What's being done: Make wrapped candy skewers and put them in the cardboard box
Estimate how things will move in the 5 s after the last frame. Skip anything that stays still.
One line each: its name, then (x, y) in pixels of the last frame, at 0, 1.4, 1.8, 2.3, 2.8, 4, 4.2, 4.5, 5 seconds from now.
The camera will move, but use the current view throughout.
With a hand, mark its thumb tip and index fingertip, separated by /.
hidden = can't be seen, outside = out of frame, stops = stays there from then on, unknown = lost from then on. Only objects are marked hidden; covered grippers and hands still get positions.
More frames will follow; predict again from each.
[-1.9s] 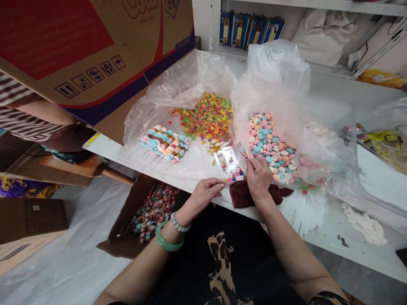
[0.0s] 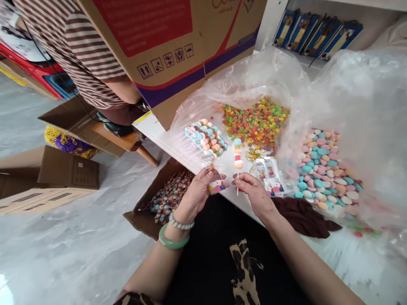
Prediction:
marshmallow skewer with red gummy: (238, 156) (244, 167) (242, 177) (263, 162) (262, 160) (255, 162) (254, 161) (267, 163) (243, 183)
clear printed candy wrapper: (214, 178) (229, 170) (215, 161) (237, 171) (242, 177) (243, 185) (245, 185) (234, 174) (224, 166)
left hand: (216, 171)/(217, 172) (231, 166)/(228, 160) (212, 158)/(211, 158) (234, 168)/(231, 168) (253, 180)/(249, 180) (249, 180)/(245, 189) (248, 179)/(245, 185) (234, 169)/(237, 173) (223, 162)/(225, 166)
right hand: (235, 180)/(236, 186) (257, 189)/(256, 191) (262, 196)/(261, 202) (262, 193)/(264, 197) (257, 188)/(258, 192) (254, 188)/(257, 193) (255, 186)/(257, 192) (268, 194)/(269, 199) (260, 209)/(260, 214)

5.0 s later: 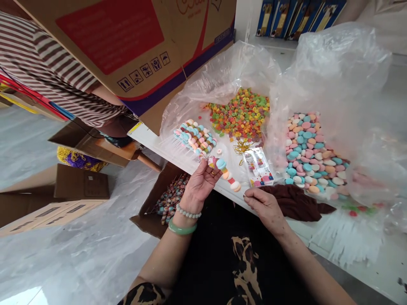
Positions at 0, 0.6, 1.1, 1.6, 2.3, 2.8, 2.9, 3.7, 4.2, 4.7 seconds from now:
clear printed candy wrapper: (209, 161) (210, 168) (211, 169) (215, 168) (220, 170) (216, 170) (218, 171) (219, 171) (223, 172) (224, 169)
left hand: (207, 157)/(209, 161) (212, 166)/(213, 167) (214, 168)/(216, 172) (218, 171)/(220, 174) (221, 169)/(225, 170) (218, 170)/(218, 172) (222, 172)/(221, 173) (222, 172)/(221, 173) (233, 179)/(231, 181) (235, 182)/(232, 179)
right hand: (245, 198)/(246, 202) (252, 195)/(249, 199) (244, 201)/(246, 202) (244, 195)/(244, 199) (240, 190)/(240, 195) (248, 188)/(245, 195) (247, 188)/(244, 195) (239, 191)/(240, 194) (238, 189)/(238, 194) (241, 191)/(236, 187)

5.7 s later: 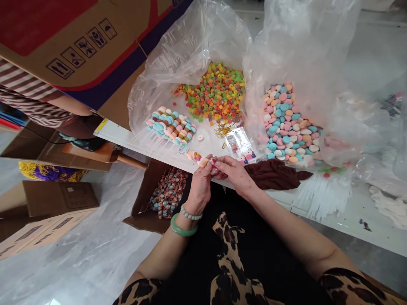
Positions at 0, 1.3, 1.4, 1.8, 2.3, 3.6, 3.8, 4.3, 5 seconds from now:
marshmallow skewer with red gummy: (198, 158) (201, 156) (215, 163) (188, 153) (186, 152) (212, 142) (211, 143) (220, 150) (225, 153)
clear printed candy wrapper: (200, 159) (201, 156) (215, 165) (188, 153) (186, 152) (212, 142) (211, 143) (220, 150) (225, 153)
gold twist tie: hidden hidden hidden hidden (223, 142) (220, 157) (219, 161) (217, 167) (217, 164)
left hand: (212, 162)/(213, 157) (215, 172)/(217, 179) (221, 175)/(222, 185) (191, 167)/(192, 172) (187, 164)/(188, 170) (213, 156)/(211, 161) (211, 158)/(209, 163) (217, 161)/(215, 168) (224, 161)/(218, 169)
right hand: (216, 162)/(217, 167) (220, 170)/(221, 166) (218, 168)/(219, 161) (223, 148)/(220, 150) (227, 141)/(223, 145) (225, 156)/(225, 162) (228, 162)/(225, 166) (221, 168)/(221, 171) (224, 165)/(216, 162)

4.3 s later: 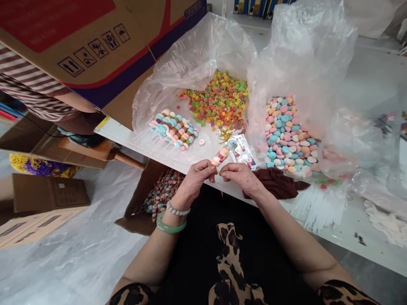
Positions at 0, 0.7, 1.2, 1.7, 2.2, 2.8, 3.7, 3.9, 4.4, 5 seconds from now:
marshmallow skewer with red gummy: (221, 156) (225, 159) (227, 158) (226, 156) (239, 169) (215, 182) (187, 198) hidden hidden hidden
clear printed candy wrapper: (221, 156) (225, 159) (227, 158) (226, 156) (239, 169) (216, 182) (188, 198) hidden hidden hidden
gold twist tie: (216, 173) (217, 169) (218, 167) (214, 166) hidden hidden (197, 195) hidden hidden hidden
marshmallow skewer with blue ends: hidden hidden hidden hidden hidden hidden hidden (191, 141) (191, 141) (214, 142)
left hand: (217, 167)/(214, 174) (224, 167)/(217, 174) (226, 168)/(222, 174) (222, 166)/(220, 172) (229, 176)/(226, 184) (214, 175)/(219, 180) (189, 201)/(187, 202) (164, 199)/(165, 195) (168, 153)/(169, 158) (204, 152)/(206, 153)
right hand: (221, 174)/(220, 176) (223, 171)/(215, 168) (226, 170)/(220, 170) (224, 171)/(223, 163) (225, 181)/(226, 178) (217, 173)/(221, 183) (203, 196)/(203, 199) (202, 180)/(200, 184) (191, 158)/(190, 159) (217, 144)/(216, 149)

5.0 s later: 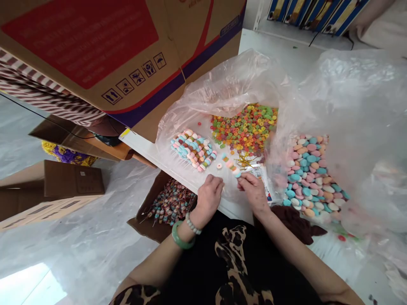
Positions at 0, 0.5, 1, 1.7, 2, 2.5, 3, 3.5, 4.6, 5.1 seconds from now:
marshmallow skewer with blue ends: (231, 166) (237, 179) (232, 180) (233, 184) (230, 183) (230, 183) (289, 196) (282, 199) (283, 197) (269, 179)
left hand: (223, 182)/(224, 182) (227, 170)/(221, 169) (230, 176)/(228, 171) (228, 175)/(230, 173) (228, 175)/(230, 172) (232, 176)/(232, 170) (261, 214)/(262, 212) (271, 226)/(264, 222) (253, 196)/(249, 199) (254, 182)/(247, 185)
right hand: (238, 179)/(236, 183) (250, 190)/(249, 193) (247, 193)/(245, 195) (245, 196)/(242, 199) (241, 196)/(239, 202) (242, 196)/(242, 201) (300, 215)/(302, 219) (282, 218)/(280, 214) (289, 220)/(288, 217) (280, 200)/(282, 204)

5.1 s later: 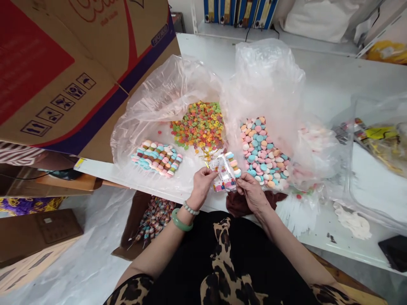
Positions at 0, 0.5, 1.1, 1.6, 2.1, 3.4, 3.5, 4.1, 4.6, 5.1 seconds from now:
marshmallow skewer with blue ends: (233, 165) (212, 163) (204, 162) (216, 170) (209, 173) (204, 179) stops
clear printed candy wrapper: (222, 175) (219, 181) (210, 173) (189, 164) (186, 165) (192, 168) (194, 169) (191, 168) stops
left hand: (217, 172)/(211, 177) (223, 182)/(221, 184) (206, 169)/(207, 174) (181, 162)/(183, 163) (179, 162)/(181, 165) (196, 169)/(199, 169) (195, 169)/(199, 170) (189, 166)/(194, 171) (194, 170)/(196, 175) (194, 170)/(200, 175)
right hand: (237, 181)/(241, 184) (219, 175)/(222, 177) (211, 178)/(214, 180) (224, 181)/(226, 184) (222, 185)/(221, 189) (212, 191)/(215, 192) (212, 191)/(215, 193) (214, 188)/(215, 191) stops

